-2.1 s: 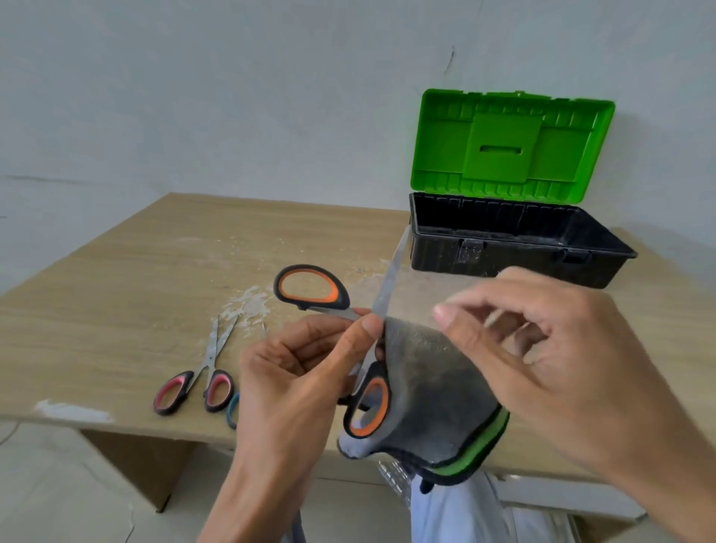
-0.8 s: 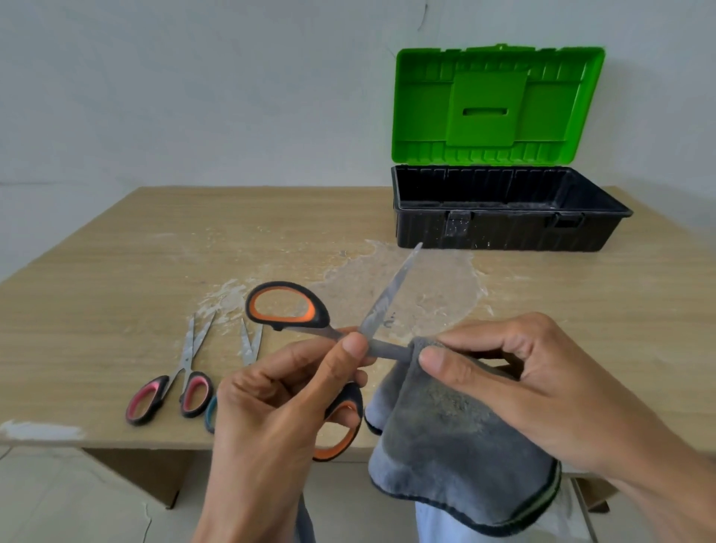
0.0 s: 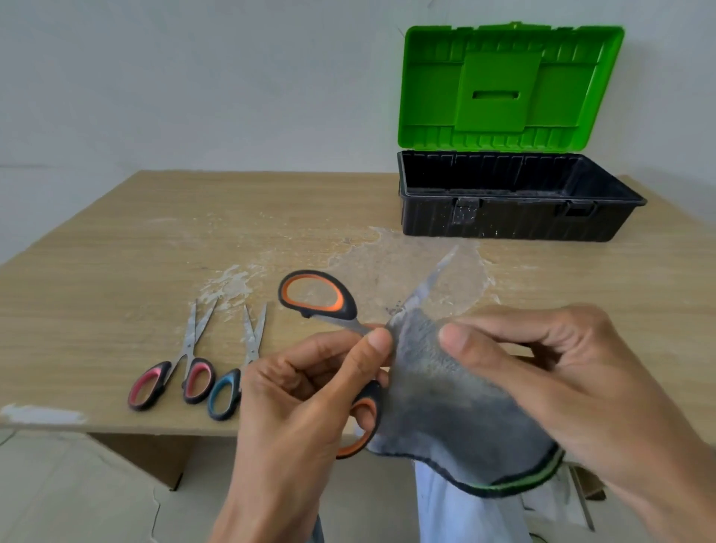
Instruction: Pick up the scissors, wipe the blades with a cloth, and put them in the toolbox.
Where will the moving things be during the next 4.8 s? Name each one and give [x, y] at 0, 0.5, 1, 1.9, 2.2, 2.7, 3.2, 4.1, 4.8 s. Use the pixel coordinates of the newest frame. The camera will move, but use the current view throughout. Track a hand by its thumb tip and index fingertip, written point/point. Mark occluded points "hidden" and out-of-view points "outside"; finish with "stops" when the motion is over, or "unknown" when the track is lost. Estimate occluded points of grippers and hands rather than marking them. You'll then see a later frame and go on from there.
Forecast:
orange and black scissors: [378, 335] [366, 329] [368, 321] [351, 322] [369, 323] [364, 327] [385, 329] [388, 347] [379, 345]
gray cloth with green edge: [459, 412] [448, 439] [459, 438] [500, 410] [451, 419] [442, 420] [457, 425] [479, 452] [474, 455]
left hand: [392, 341]/[396, 360] [375, 329]/[384, 340] [375, 321]/[385, 333] [355, 318]/[368, 333] [375, 321]/[388, 339] [372, 326]/[385, 343] [392, 331]/[401, 347] [404, 353]/[410, 359] [387, 343]/[396, 354]
right hand: [447, 338]/[423, 333] [421, 350]/[406, 379] [423, 348]/[394, 352] [500, 311]/[481, 355] [434, 315]/[405, 311] [422, 345]/[396, 343] [427, 356]/[405, 365] [441, 367]/[424, 359] [426, 365]/[405, 359]

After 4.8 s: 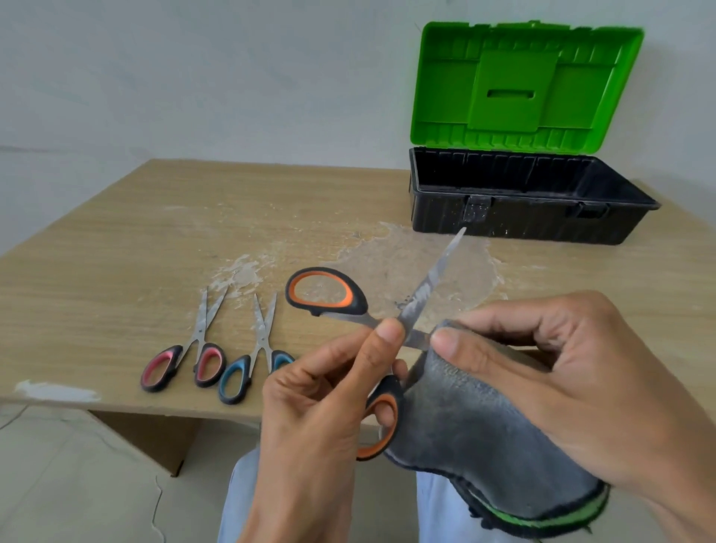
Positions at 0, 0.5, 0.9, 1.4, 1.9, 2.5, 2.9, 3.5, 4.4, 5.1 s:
orange and black scissors: [396, 329] [378, 335] [392, 325] [400, 341] [387, 334] [380, 332] [385, 334] [394, 341] [360, 329] [351, 330]
gray cloth with green edge: [490, 437] [504, 413] [474, 395] [483, 440] [483, 433] [485, 432] [506, 379] [470, 445] [491, 440] [457, 454]
left hand: [404, 328]/[412, 339] [384, 331]/[396, 343] [403, 323]/[410, 349] [413, 339]/[419, 361] [395, 328]/[403, 342] [386, 326]/[395, 338] [392, 331]/[401, 346] [402, 338]/[411, 350] [360, 323]/[374, 330] [358, 329]/[368, 332]
right hand: [444, 349]/[421, 344] [501, 350]/[470, 333] [457, 308]/[429, 325] [431, 341]/[412, 361] [439, 340]/[426, 362] [447, 340]/[417, 346] [517, 318]/[509, 278] [412, 361]/[398, 368] [474, 352]/[453, 362] [450, 363]/[411, 350]

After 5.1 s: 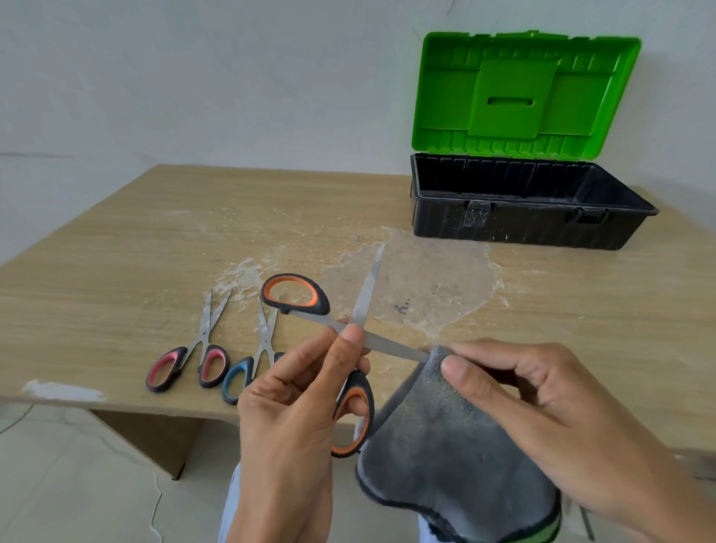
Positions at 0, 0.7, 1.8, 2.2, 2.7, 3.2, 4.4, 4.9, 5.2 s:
orange and black scissors: [354, 333] [323, 337] [399, 384] [396, 376] [392, 390] [387, 397] [380, 388] [391, 392] [396, 388]
gray cloth with green edge: [456, 453] [500, 406] [486, 446] [483, 436] [490, 457] [472, 461] [504, 467] [460, 456] [470, 456]
left hand: [360, 332]/[370, 335] [334, 351]/[342, 331] [422, 405]/[415, 383] [409, 404]/[411, 373] [401, 407]/[406, 398] [397, 411]/[402, 403] [394, 402]/[405, 403] [400, 405]/[408, 401] [407, 406]/[415, 399]
right hand: [449, 365]/[412, 352] [551, 348]/[533, 320] [446, 377]/[419, 370] [453, 373]/[426, 365] [454, 395]/[435, 379] [434, 391]/[424, 400] [470, 397]/[451, 389] [418, 390]/[420, 416] [451, 376]/[431, 398]

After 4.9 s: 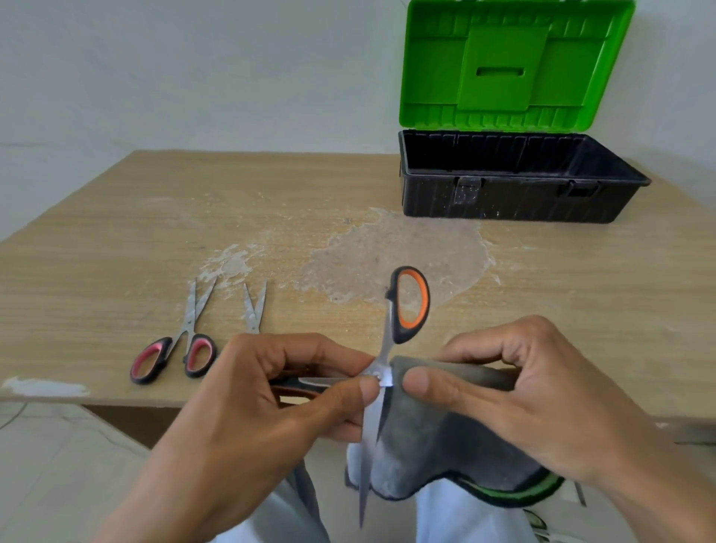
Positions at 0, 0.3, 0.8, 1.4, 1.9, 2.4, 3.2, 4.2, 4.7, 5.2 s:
orange and black scissors: [377, 375] [383, 371] [381, 376] [366, 365] [360, 365] [374, 359] [370, 377] [379, 332] [367, 326] [337, 321]
gray cloth with green edge: [450, 437] [460, 436] [479, 452] [519, 440] [515, 394] [474, 411] [475, 436] [471, 403] [465, 409] [486, 417]
left hand: [387, 388]/[395, 383] [394, 388]/[402, 381] [395, 401]/[404, 392] [392, 393]/[376, 376] [366, 391]/[376, 383] [386, 380]/[400, 373] [377, 401]/[390, 391] [386, 335]/[396, 321] [363, 283]/[375, 321] [374, 348]/[348, 310]
right hand: [405, 371]/[409, 398] [438, 356]/[420, 379] [464, 359]/[451, 394] [488, 341]/[483, 363] [540, 312]/[499, 314] [469, 332]/[410, 347] [446, 363]/[429, 377] [451, 346]/[440, 345] [453, 341]/[435, 326] [503, 340]/[472, 309]

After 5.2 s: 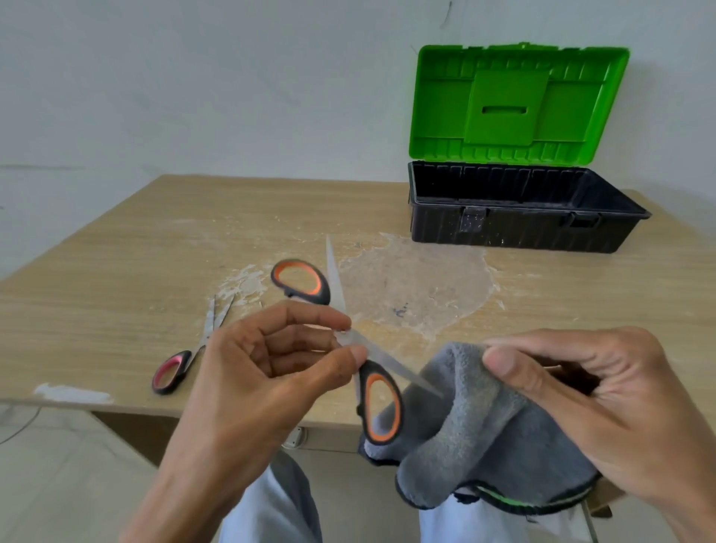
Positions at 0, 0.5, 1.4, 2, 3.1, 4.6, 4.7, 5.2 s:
orange and black scissors: [350, 339] [362, 338] [368, 343] [364, 340] [384, 348] [393, 360] [388, 358] [403, 367]
gray cloth with green edge: [483, 431] [496, 424] [479, 423] [447, 413] [491, 456] [480, 460] [493, 465] [471, 452]
left hand: [383, 364]/[360, 329] [375, 357]/[339, 313] [386, 370]/[373, 340] [383, 361]/[368, 342] [398, 366]/[397, 372] [408, 379]/[401, 377] [401, 378]/[395, 376] [418, 388]/[406, 387]
right hand: [499, 361]/[471, 332] [516, 338]/[481, 335] [468, 340]/[440, 355] [437, 332]/[419, 364] [466, 370]/[444, 383] [435, 367]/[416, 375] [454, 378]/[432, 384] [426, 370]/[412, 376]

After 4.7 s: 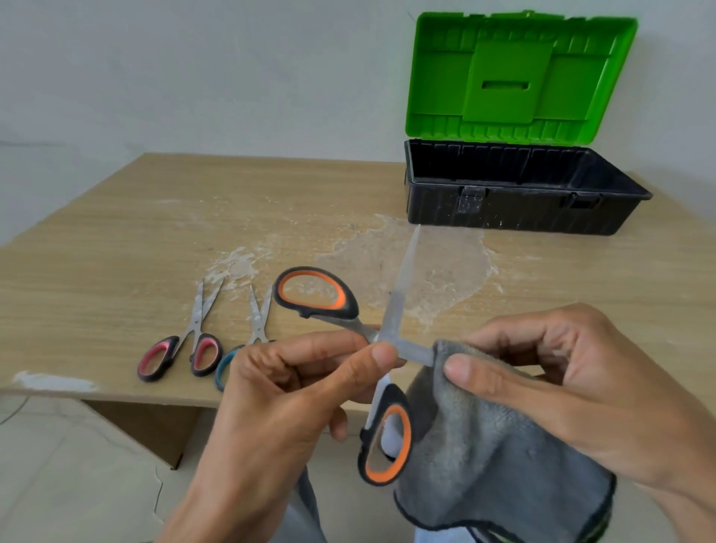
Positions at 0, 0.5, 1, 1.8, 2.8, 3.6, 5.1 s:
orange and black scissors: [386, 341] [402, 352] [409, 343] [391, 337] [389, 333] [386, 338] [377, 352]
gray cloth with green edge: [498, 453] [475, 439] [483, 441] [504, 443] [503, 432] [487, 437] [474, 432]
left hand: [401, 363]/[394, 361] [419, 373]/[405, 372] [429, 365]/[415, 357] [407, 350]/[400, 361] [410, 346]/[407, 355] [398, 347]/[402, 357] [391, 365]/[389, 378]
right hand: [458, 363]/[432, 368] [427, 354]/[412, 360] [437, 355]/[419, 357] [453, 342]/[442, 354] [472, 341]/[450, 352] [449, 346]/[440, 361] [459, 384]/[420, 370]

